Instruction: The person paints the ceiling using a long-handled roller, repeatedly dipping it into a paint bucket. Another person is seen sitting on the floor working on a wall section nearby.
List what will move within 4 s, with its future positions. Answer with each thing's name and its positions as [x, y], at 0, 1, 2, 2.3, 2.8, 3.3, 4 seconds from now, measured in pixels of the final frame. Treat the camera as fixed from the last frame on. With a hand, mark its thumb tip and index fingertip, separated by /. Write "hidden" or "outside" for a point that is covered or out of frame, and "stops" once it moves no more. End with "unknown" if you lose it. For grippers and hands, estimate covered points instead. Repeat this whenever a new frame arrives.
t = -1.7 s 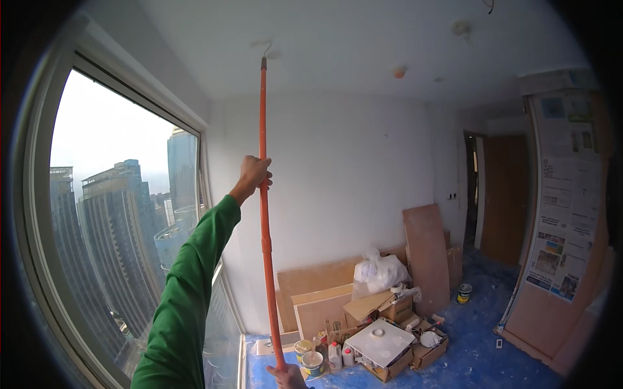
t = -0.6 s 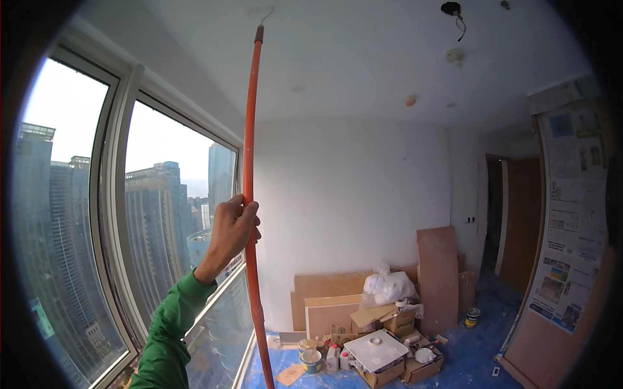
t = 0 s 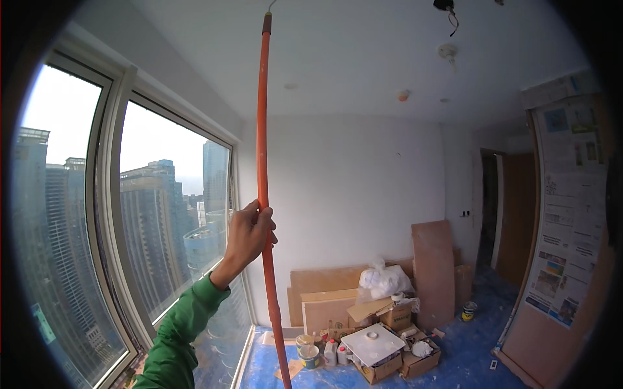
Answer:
paint roller with long orange pole: [263, 199] [277, 213] [266, 213] [263, 210] [258, 201] [296, 201] [280, 211]
left hand: [269, 209]/[272, 217] [281, 175]/[281, 181] [271, 181]/[272, 186] [269, 190]/[268, 196] [264, 215]/[267, 220] [302, 224]/[301, 228] [283, 201]/[284, 208]
right hand: outside [262, 340]/[269, 352] [260, 358]/[267, 369] [270, 380]/outside outside outside [284, 385]/outside

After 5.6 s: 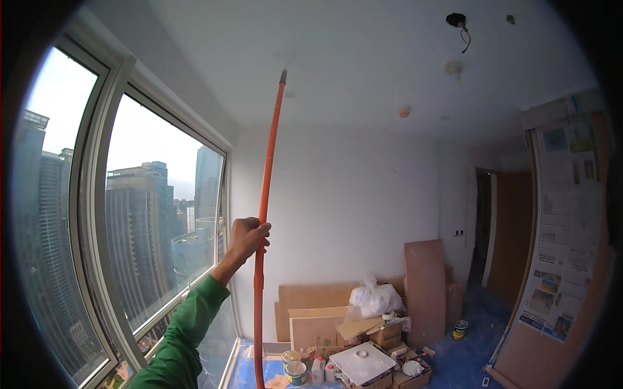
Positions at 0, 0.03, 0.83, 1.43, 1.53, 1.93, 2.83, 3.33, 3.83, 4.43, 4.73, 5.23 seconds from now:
paint roller with long orange pole: [263, 222] [262, 220] [243, 210] [304, 208] [299, 206] [292, 205] [299, 233] [292, 228] [271, 220] [257, 212] [260, 215] [283, 275]
left hand: [267, 223]/[266, 229] [266, 225]/[265, 232] [256, 275]/[258, 270] [312, 273]/[310, 269] [308, 273]/[306, 268] [298, 257]/[298, 260] [301, 211]/[300, 217] [294, 200]/[293, 204] [276, 225]/[272, 230] [267, 263]/[267, 263] [276, 273]/[278, 273] [311, 287]/[318, 291]
right hand: [249, 388]/outside outside outside [299, 388]/outside [297, 387]/outside [291, 381]/outside [280, 357]/[285, 369] [271, 339]/[275, 352] [257, 384]/outside outside outside outside

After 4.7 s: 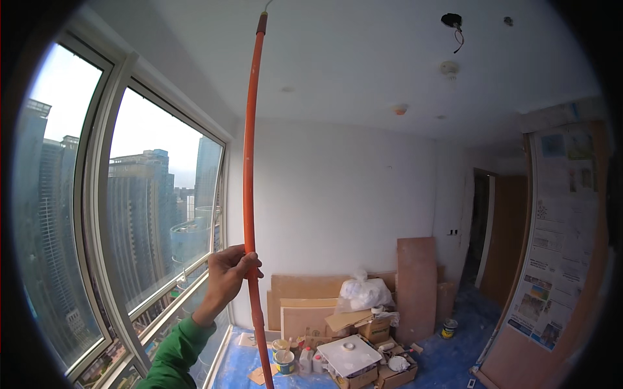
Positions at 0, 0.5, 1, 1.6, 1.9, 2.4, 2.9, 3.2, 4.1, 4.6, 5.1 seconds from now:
paint roller with long orange pole: [248, 204] [269, 261] [312, 346] [387, 330] [411, 330] [443, 325] [445, 309] [446, 289] [451, 263] [455, 249] [469, 246]
left hand: [254, 255]/[257, 256] [287, 270]/[294, 276] [332, 311]/[336, 325] [387, 317]/[388, 329] [409, 318]/[412, 329] [442, 314]/[444, 325] [442, 301]/[446, 309] [444, 283]/[447, 290] [446, 257]/[449, 262] [454, 246]/[455, 250] [468, 244]/[470, 248]

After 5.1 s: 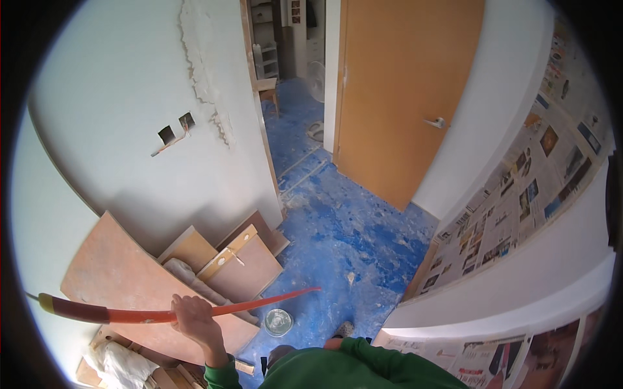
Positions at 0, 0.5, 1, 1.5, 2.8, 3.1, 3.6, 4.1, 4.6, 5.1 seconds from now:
paint roller with long orange pole: [175, 315] [211, 201] [233, 153] [265, 159] [297, 171] [319, 160] [326, 175] [330, 181] [331, 186] [334, 187]
left hand: [171, 297]/[187, 317] [235, 186]/[242, 202] [257, 147]/[261, 156] [272, 150]/[283, 156] [286, 170]/[297, 169] [302, 161]/[312, 158] [310, 175]/[320, 172] [317, 180]/[326, 176] [316, 184]/[325, 180] [320, 186]/[328, 182]
right hand: [323, 355]/[323, 354] [342, 298]/[341, 298] [345, 231]/[344, 232] [338, 163]/[339, 166] [244, 65]/[238, 49] [272, 113]/[255, 106] [270, 110]/[262, 111] [234, 44]/[235, 53] [274, 110]/[266, 110] [247, 53]/[238, 37]

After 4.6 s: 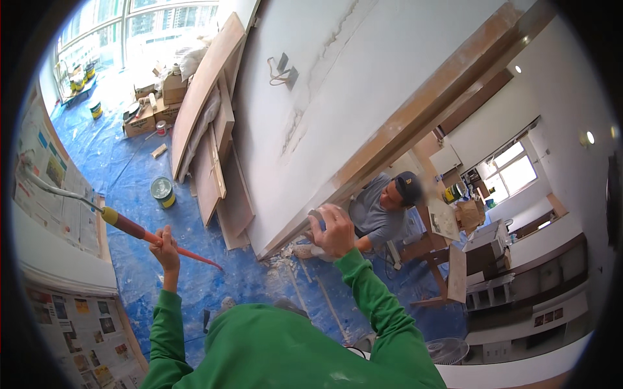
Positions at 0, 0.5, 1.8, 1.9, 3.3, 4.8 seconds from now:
paint roller with long orange pole: [151, 237] [150, 242] [146, 239] [143, 240] [159, 253] [179, 309]
left hand: [167, 226]/[166, 242] [163, 230]/[165, 245] [164, 227]/[165, 243] [164, 227]/[164, 243] [173, 236]/[178, 254] [171, 291]/[179, 294]
right hand: [310, 220]/[317, 209] [403, 125]/[428, 85] [402, 126]/[402, 133] [402, 125]/[402, 133] [379, 128]/[394, 127] [382, 131]/[388, 122]

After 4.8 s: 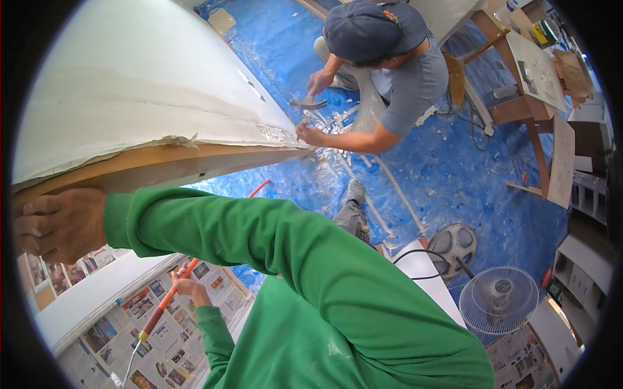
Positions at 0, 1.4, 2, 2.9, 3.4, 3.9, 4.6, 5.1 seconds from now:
paint roller with long orange pole: [179, 283] [185, 289] stops
left hand: [171, 272]/[176, 272] [178, 278]/[185, 279] stops
right hand: [50, 241]/[42, 241] [50, 236]/[45, 234] [52, 234]/[49, 230] stops

